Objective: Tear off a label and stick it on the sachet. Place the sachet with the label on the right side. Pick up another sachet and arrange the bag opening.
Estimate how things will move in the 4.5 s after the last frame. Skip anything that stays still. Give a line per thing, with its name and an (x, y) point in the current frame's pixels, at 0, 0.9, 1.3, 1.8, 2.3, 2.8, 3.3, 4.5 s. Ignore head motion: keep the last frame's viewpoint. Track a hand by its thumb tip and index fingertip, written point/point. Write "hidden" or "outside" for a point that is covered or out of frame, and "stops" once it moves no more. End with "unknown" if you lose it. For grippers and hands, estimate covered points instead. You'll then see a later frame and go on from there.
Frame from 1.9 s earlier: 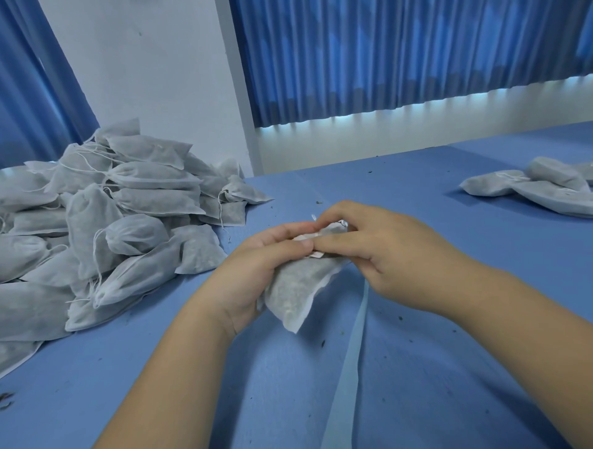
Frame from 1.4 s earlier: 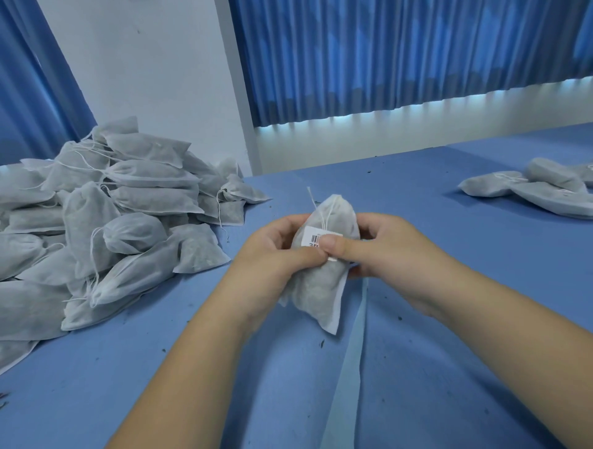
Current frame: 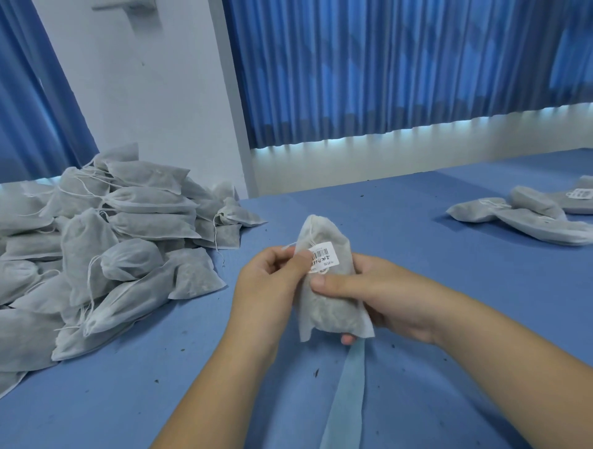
white drawstring sachet: (330, 280) (446, 224) stops
flat white sachet: (195, 274) (195, 274) (195, 274) (195, 274) (205, 267) (247, 258) (262, 269) (262, 279)
white barcode label: (322, 256) (412, 223) (446, 211) stops
left hand: (307, 254)/(309, 255) (293, 268)/(299, 258) (237, 261)/(242, 255) (169, 276)/(168, 269) (168, 269)/(172, 264) (222, 257)/(230, 254) (239, 246)/(256, 246) (236, 246)/(244, 252)
right hand: (307, 281)/(298, 273) (431, 231)/(430, 231) (312, 214)/(311, 214) (187, 266)/(203, 263) (198, 286)/(209, 276) (248, 281)/(250, 254) (249, 300)/(261, 271) (245, 283)/(258, 261)

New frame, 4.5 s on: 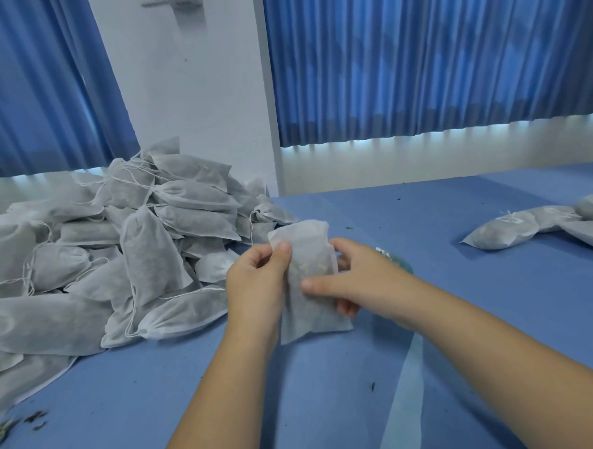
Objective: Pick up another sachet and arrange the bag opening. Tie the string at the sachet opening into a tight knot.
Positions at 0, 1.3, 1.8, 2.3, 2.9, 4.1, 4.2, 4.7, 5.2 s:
flat white sachet: (309, 280) (295, 239) stops
white drawstring sachet: hidden (234, 229) (241, 240) (289, 299) (285, 324) (294, 332) (290, 336) (305, 359) (302, 355)
left hand: (286, 244)/(293, 252) (186, 268)/(191, 258) (215, 248)/(221, 237) (265, 236)/(280, 242) (297, 235)/(308, 257) (281, 227)/(298, 231) (292, 232)/(307, 251) (294, 243)/(294, 255) (290, 239)/(293, 255)
right hand: (298, 284)/(308, 262) (217, 250)/(232, 214) (228, 241)/(239, 241) (273, 261)/(277, 264) (301, 248)/(302, 264) (297, 256)/(309, 272) (302, 246)/(308, 261) (326, 224)/(322, 233) (299, 242)/(303, 255)

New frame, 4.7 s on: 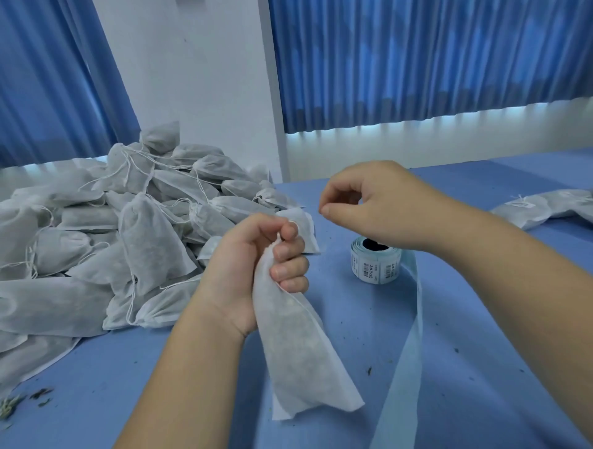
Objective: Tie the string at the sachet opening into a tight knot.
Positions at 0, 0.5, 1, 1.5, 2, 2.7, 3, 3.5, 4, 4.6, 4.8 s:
white drawstring sachet: (298, 343) (296, 338) (291, 342) (286, 334) (284, 328) (281, 324) (290, 334) (295, 323) (284, 320) (287, 321) (272, 315)
left hand: (289, 225)/(289, 237) (285, 222)/(287, 238) (304, 239)/(300, 260) (313, 241)/(310, 253) (302, 227)/(297, 249) (299, 222)/(305, 249) (299, 227)/(298, 243) (295, 217)/(298, 231) (303, 219)/(308, 238) (303, 216)/(309, 240) (289, 217)/(294, 236)
right hand: (324, 207)/(320, 216) (295, 225)/(299, 237) (306, 247)/(305, 254) (321, 245)/(318, 251) (306, 236)/(311, 228) (308, 232)/(309, 248) (303, 232)/(308, 244) (300, 224)/(302, 238) (311, 228)/(312, 237) (324, 183)/(326, 187) (330, 197)/(335, 201)

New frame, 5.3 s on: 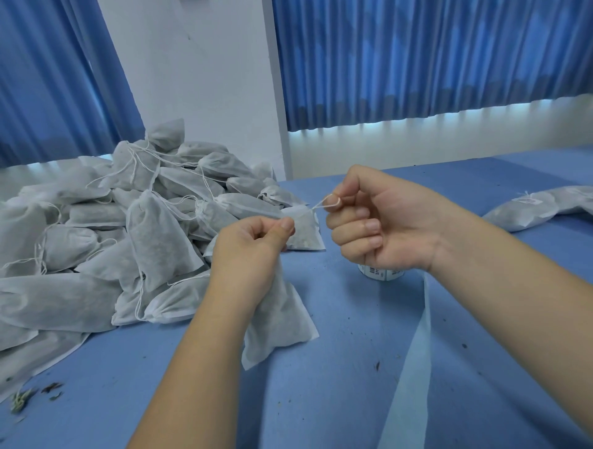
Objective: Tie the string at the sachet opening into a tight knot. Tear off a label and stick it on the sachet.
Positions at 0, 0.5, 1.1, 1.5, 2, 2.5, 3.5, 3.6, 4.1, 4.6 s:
white drawstring sachet: (278, 313) (278, 311) (304, 275) (299, 262) (308, 259) (362, 284) (393, 295) (392, 295) (394, 301) (386, 307)
white barcode label: hidden hidden hidden hidden hidden hidden hidden hidden (424, 287) (436, 261)
label roll with blue backing strip: (381, 270) (381, 270) (381, 270) (381, 270) (381, 270) (381, 270) (402, 252) (403, 252) (412, 253) (424, 248)
left hand: (288, 217)/(291, 236) (301, 233)/(305, 250) (297, 232)/(302, 249) (294, 224)/(318, 245) (309, 251)/(323, 245) (355, 271)/(373, 218) (408, 290)/(429, 303) (418, 299)/(428, 300) (414, 300)/(422, 309) (392, 283)/(400, 298)
right hand: (335, 202)/(343, 205) (342, 187)/(371, 189) (307, 222)/(315, 224) (300, 258)/(299, 263) (326, 244)/(305, 246) (437, 271)/(441, 261) (409, 296)/(420, 285) (408, 295)/(421, 285) (423, 291)/(430, 290) (446, 259)/(452, 263)

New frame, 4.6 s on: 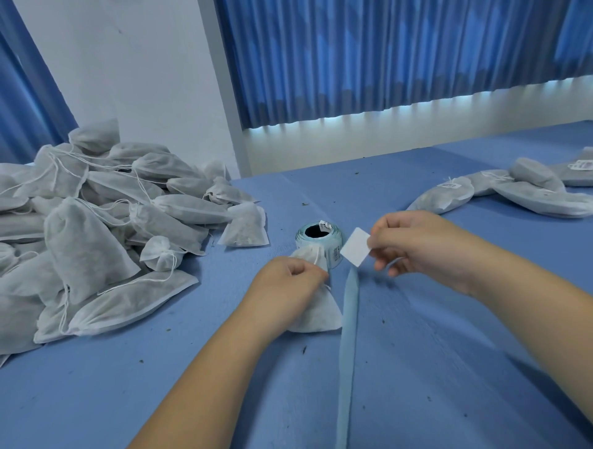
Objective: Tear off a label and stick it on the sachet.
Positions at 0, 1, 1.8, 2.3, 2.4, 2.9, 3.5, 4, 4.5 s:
white drawstring sachet: (315, 294) (315, 301) (305, 301) (319, 268) (323, 266) (324, 267) (321, 267) (405, 190) (456, 216)
white barcode label: (357, 246) (314, 253) (305, 266) (315, 250) (325, 254) (325, 259) (323, 259) (415, 180) (472, 213)
left hand: (320, 271)/(327, 284) (327, 291)/(349, 262) (314, 288)/(338, 251) (323, 260)/(306, 210) (321, 256)/(314, 214) (319, 237)/(323, 245) (320, 235)/(318, 249) (301, 250)/(298, 235) (269, 252)/(271, 237)
right hand: (365, 244)/(369, 247) (331, 252)/(319, 250) (332, 269)/(308, 275) (314, 258)/(332, 227) (307, 280)/(318, 238) (322, 236)/(311, 262) (310, 274)/(305, 270) (409, 194)/(404, 196) (385, 219)/(381, 223)

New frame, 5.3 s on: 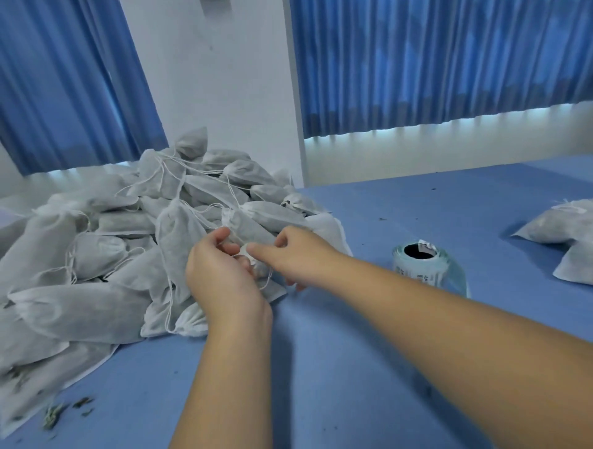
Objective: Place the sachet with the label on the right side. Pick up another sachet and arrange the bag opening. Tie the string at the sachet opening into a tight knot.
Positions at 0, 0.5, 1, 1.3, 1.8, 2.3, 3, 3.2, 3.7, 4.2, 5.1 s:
plump white drawstring sachet: (257, 261) (280, 250) (380, 294) (402, 305) (448, 326) (482, 394) (483, 419) (531, 431) (485, 415) (468, 411) (433, 387)
left hand: (222, 244)/(228, 230) (248, 231)/(251, 215) (399, 234)/(387, 223) (385, 249)/(403, 258) (411, 216)/(415, 264) (406, 214)/(429, 228) (422, 249)/(421, 276) (405, 237)/(407, 257) (409, 242)/(412, 266) (426, 260)/(422, 270) (412, 248)/(423, 271)
right hand: (244, 246)/(273, 259) (304, 249)/(300, 254) (379, 251)/(378, 256) (412, 239)/(413, 246) (401, 219)/(402, 234) (391, 215)/(396, 228) (411, 225)/(407, 236) (426, 195)/(416, 190) (409, 252)/(412, 264) (429, 264)/(422, 266) (407, 241)/(412, 244)

